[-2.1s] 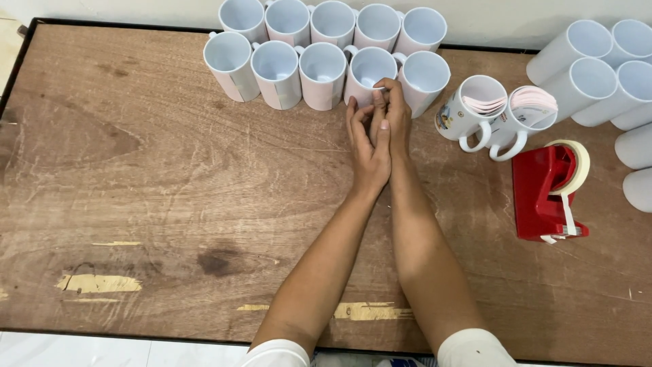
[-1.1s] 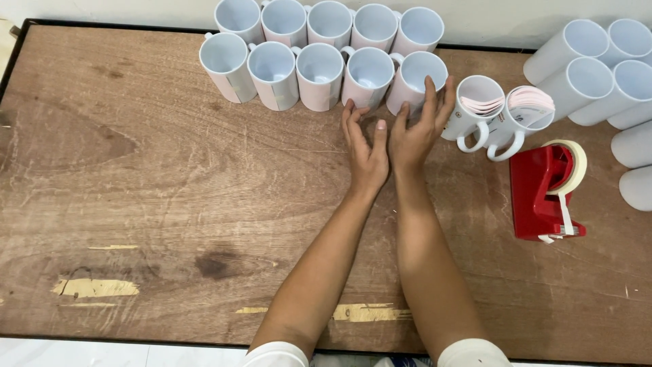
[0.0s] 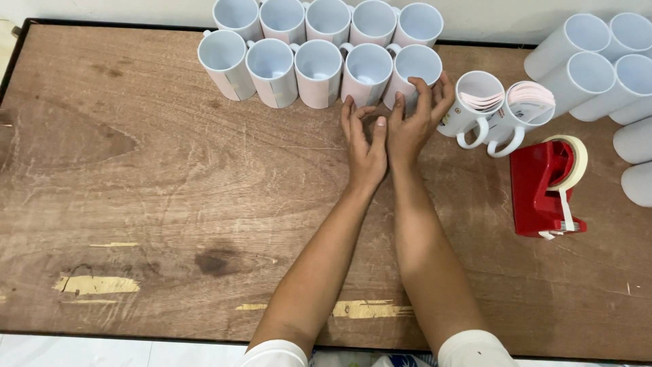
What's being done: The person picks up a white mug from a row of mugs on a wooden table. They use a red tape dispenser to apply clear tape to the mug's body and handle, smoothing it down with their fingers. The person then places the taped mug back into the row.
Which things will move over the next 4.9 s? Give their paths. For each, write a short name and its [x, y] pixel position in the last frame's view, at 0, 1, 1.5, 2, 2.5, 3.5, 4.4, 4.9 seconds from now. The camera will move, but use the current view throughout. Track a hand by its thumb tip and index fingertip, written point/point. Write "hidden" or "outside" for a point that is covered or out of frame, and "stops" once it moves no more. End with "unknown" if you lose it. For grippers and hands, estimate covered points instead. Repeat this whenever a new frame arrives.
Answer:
plain white mug: [635, 141] [635, 141] [635, 141] [635, 141] [635, 141] outside [531, 196] [366, 199]
left hand: [383, 119]/[374, 110] [351, 113]/[329, 97] [351, 113]/[334, 99] [350, 127]/[350, 126] [489, 200]/[485, 201] outside [441, 234]/[456, 172] [354, 190]/[345, 191]
right hand: [399, 91]/[411, 77] [362, 111]/[380, 92] [363, 112]/[378, 93] [363, 115]/[376, 107] [473, 191]/[476, 176] outside [591, 218]/[561, 192] [371, 240]/[405, 183]

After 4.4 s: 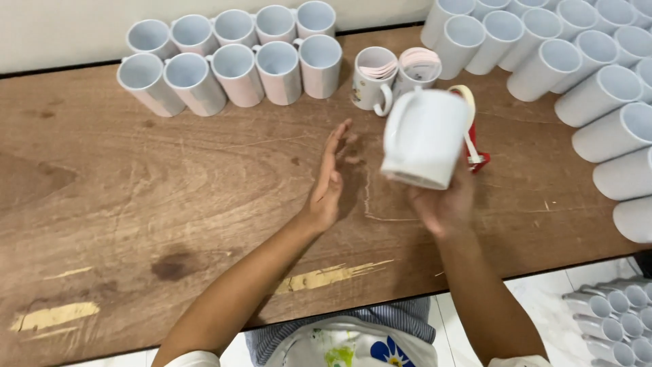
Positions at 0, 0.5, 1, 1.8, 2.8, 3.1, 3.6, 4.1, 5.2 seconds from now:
plain white mug: [426, 138] [298, 178] [302, 180] [297, 177] [298, 175] [298, 175] [299, 175] [289, 172] [291, 173]
pale pink printed transfer paper: hidden hidden hidden hidden [372, 63] [385, 51] [314, 96] [289, 166] [289, 176]
left hand: [335, 175]/[345, 125] [279, 168]/[276, 173] [295, 195]/[292, 194] [294, 192]/[298, 191] [294, 191]/[296, 192] [294, 191]/[296, 193] [292, 190]/[299, 182] [278, 174]/[290, 176] [289, 183]/[288, 180]
right hand: [458, 137]/[437, 124] [306, 210]/[324, 152] [315, 198]/[322, 169] [380, 80]/[362, 59] [369, 63]/[368, 54] [374, 46]/[374, 37] [320, 78]/[326, 52] [274, 205]/[271, 184] [289, 194]/[284, 164]

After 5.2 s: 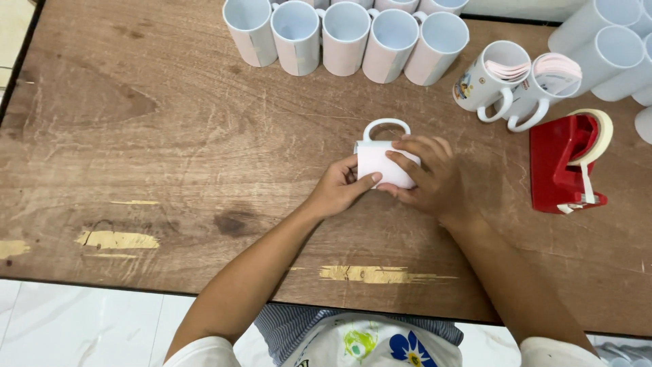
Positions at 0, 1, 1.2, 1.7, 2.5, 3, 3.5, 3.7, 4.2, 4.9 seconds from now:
left hand: [385, 175]/[384, 170] [380, 188]/[378, 148] [381, 189]/[380, 147] [379, 190]/[375, 147] [380, 190]/[374, 147] [379, 190]/[372, 149] [379, 191]/[370, 152] stops
right hand: [379, 185]/[386, 152] [399, 186]/[409, 147] [401, 188]/[410, 147] stops

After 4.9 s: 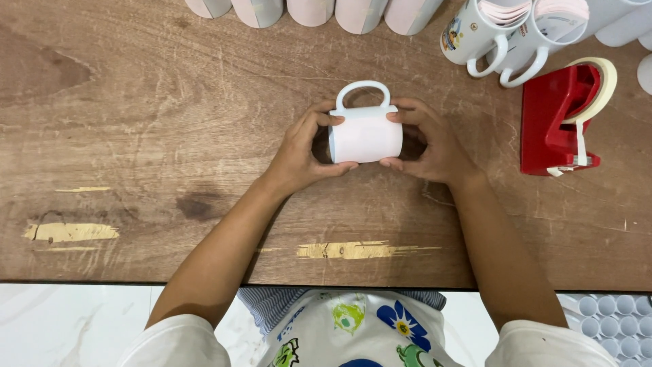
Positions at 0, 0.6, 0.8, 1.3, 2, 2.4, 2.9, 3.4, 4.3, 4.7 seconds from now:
small piece of tape: hidden hidden hidden hidden hidden hidden [580, 172] [576, 176] [396, 111] [372, 122]
right hand: [383, 162]/[389, 115] [383, 163]/[390, 117] [383, 163]/[390, 117] [551, 118]/[558, 104] [591, 136]/[580, 147] [584, 155]/[604, 142] [582, 168]/[633, 162] [585, 187]/[621, 169] [399, 107]/[405, 101] [372, 122]/[373, 121]

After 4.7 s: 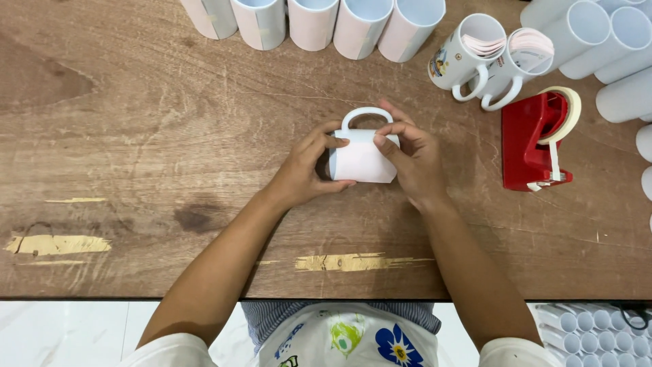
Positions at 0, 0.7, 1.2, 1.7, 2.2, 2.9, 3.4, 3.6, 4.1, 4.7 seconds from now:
small piece of tape: [375, 137] [365, 143] [362, 145] [367, 144] [365, 144] [368, 145] [366, 143] stops
small piece of tape: hidden hidden hidden hidden hidden hidden hidden hidden [560, 180] [548, 189]
right hand: [375, 137]/[376, 136] [362, 148]/[365, 139] [363, 147]/[364, 130] [363, 135]/[362, 122] [364, 139]/[361, 122] [536, 140]/[540, 128] [559, 159]/[547, 172] [563, 167]/[555, 166] [561, 175]/[576, 166] [551, 192]/[574, 179]

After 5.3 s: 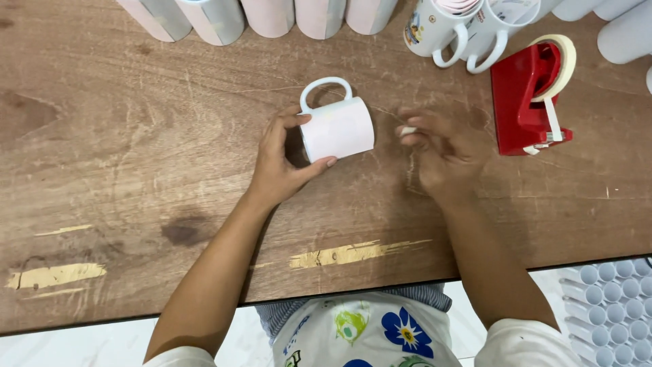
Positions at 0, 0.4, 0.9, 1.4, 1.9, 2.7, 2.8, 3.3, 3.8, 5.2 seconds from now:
pale pink printed transfer paper: [339, 133] [336, 130] [335, 129] [335, 129] [337, 128] [335, 123] [335, 123] [334, 122] [331, 120] [327, 123]
small piece of tape: [333, 113] [329, 110] [327, 107] [327, 109] [328, 110] [326, 104] [327, 103] [325, 104] [323, 102] hidden
small piece of tape: [407, 131] [393, 129] [365, 155] [344, 156] [341, 154] [340, 150] [342, 151] [342, 147] [340, 144] [336, 137]
left hand: [334, 161]/[305, 123] [333, 162]/[304, 119] [332, 158]/[304, 115] [332, 158]/[304, 116] [331, 160]/[306, 121] [330, 155]/[301, 114] [331, 153]/[301, 113] [330, 151]/[300, 111] [330, 145]/[287, 100] [304, 157]/[271, 112]
right hand: [401, 136]/[410, 121] [399, 123]/[399, 123] [365, 150]/[368, 149] [346, 155]/[378, 134] [343, 152]/[376, 132] [340, 154]/[364, 117] [341, 154]/[361, 116] [343, 151]/[360, 117] [343, 149]/[358, 122] [357, 154]/[372, 134]

